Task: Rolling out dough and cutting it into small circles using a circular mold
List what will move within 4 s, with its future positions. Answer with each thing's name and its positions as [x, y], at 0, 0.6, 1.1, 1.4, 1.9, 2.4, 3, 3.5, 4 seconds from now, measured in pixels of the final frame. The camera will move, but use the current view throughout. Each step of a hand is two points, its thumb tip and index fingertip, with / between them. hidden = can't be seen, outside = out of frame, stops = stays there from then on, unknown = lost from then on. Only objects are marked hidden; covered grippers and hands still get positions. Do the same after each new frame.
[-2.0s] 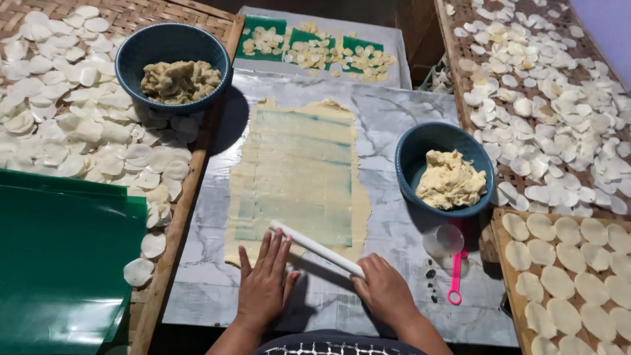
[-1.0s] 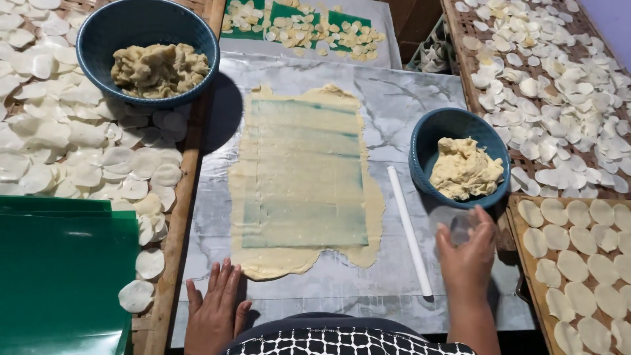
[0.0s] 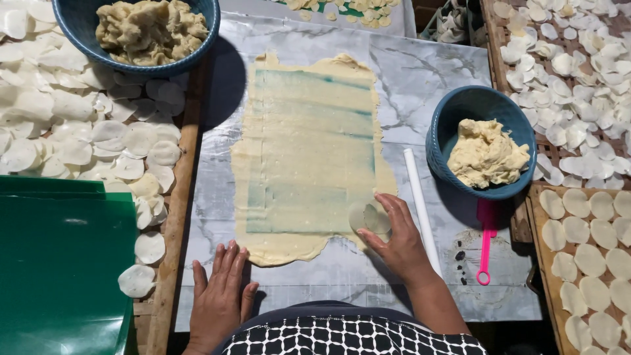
clear plastic cup mold: [371, 219] [364, 220] [358, 219] [357, 220] [360, 219] [366, 190] [362, 187] stops
left hand: [256, 285]/[242, 249] [255, 280]/[237, 246] [251, 282]/[230, 248] stops
right hand: [361, 232]/[375, 195] [375, 193]/[370, 190] [360, 200]/[360, 207] [358, 200]/[358, 206] [359, 238]/[363, 198] [368, 211]/[365, 171] [360, 205]/[358, 164] [358, 168]/[356, 176] [358, 169]/[357, 172]

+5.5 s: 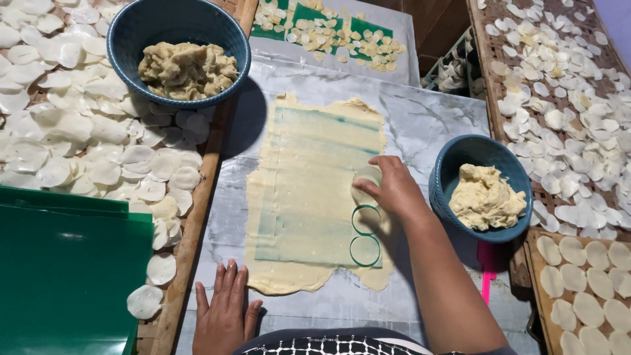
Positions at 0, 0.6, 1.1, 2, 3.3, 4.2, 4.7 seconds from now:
clear plastic cup mold: [368, 184] [368, 185] [366, 189] [369, 183] [368, 163] [374, 156] [371, 138]
left hand: [260, 303]/[241, 268] [259, 302]/[242, 268] [260, 303]/[238, 268] [255, 299]/[227, 266] stops
right hand: [354, 186]/[372, 164] [361, 168]/[364, 173] [364, 169]/[364, 170] [370, 186]/[372, 164] [362, 146]/[362, 149] [375, 160]/[377, 137] [367, 143]/[373, 119]

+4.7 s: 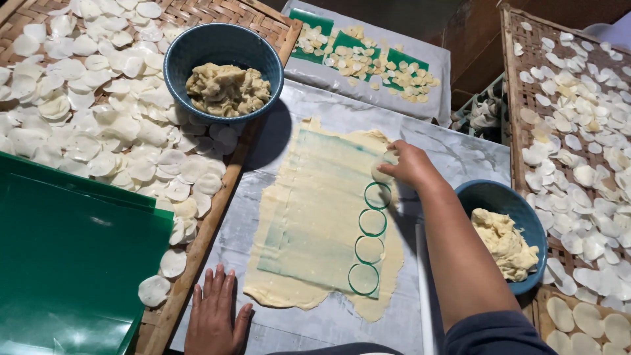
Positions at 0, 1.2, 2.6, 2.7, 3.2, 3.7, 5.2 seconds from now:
clear plastic cup mold: [386, 167] [382, 171] [336, 281] [336, 281] [326, 277] [325, 270] [340, 244]
right hand: [381, 171]/[390, 149] [375, 153]/[383, 152] [341, 302]/[341, 260] [341, 301]/[339, 260] [320, 260]/[323, 258] [320, 254]/[322, 255] [339, 257]/[343, 222]

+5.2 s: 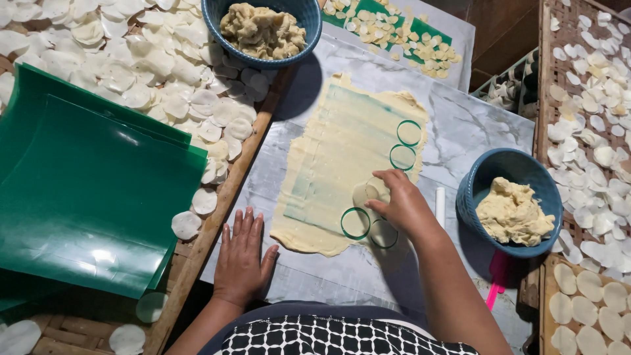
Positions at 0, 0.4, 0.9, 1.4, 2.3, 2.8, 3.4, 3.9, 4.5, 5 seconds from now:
clear plastic cup mold: [371, 194] [370, 194] [367, 193] [370, 193] [376, 169] [372, 168] [372, 169] [387, 139] [382, 143] [380, 144]
right hand: [370, 207]/[375, 175] [366, 207]/[372, 175] [367, 173]/[366, 178] [358, 184]/[368, 170] [372, 174]/[378, 150] [372, 147]/[372, 152] [372, 149]/[372, 152] [385, 147]/[391, 125] [380, 148]/[383, 126] [380, 121]/[377, 130]

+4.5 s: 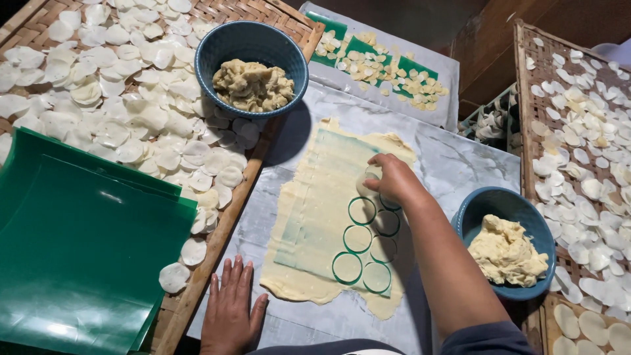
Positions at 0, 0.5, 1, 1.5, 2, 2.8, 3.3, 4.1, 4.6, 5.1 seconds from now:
clear plastic cup mold: [372, 181] [370, 183] [369, 182] [374, 179] [381, 154] [377, 153] [378, 153] [333, 264] [324, 263] [318, 256]
right hand: [370, 186]/[372, 164] [368, 160]/[366, 168] [367, 160]/[367, 163] [375, 186]/[380, 161] [380, 162]/[382, 134] [375, 136]/[376, 138] [368, 135]/[375, 136] [333, 285]/[334, 243] [323, 280]/[322, 242] [312, 236]/[314, 238]

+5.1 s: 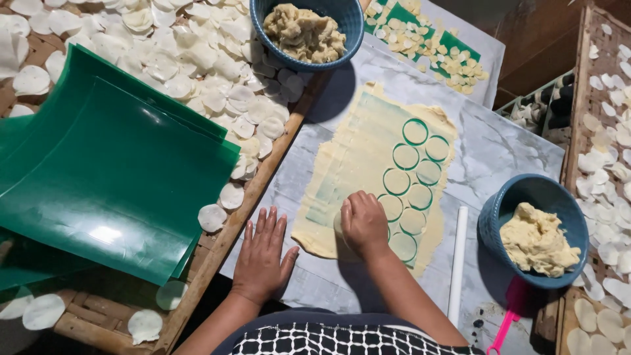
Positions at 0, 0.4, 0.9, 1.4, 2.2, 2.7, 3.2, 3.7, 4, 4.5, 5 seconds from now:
clear plastic cup mold: [349, 222] [348, 220] [369, 204] [367, 199] [363, 195] [368, 195] [378, 171] stops
right hand: [346, 202]/[347, 205] [346, 202]/[347, 203] [366, 216]/[371, 187] [367, 209]/[369, 180] [363, 175]/[363, 180] [356, 203]/[367, 176] [377, 180]/[380, 153] [373, 177]/[376, 152] [373, 176]/[377, 152] [369, 178]/[374, 152] [371, 152]/[371, 154]

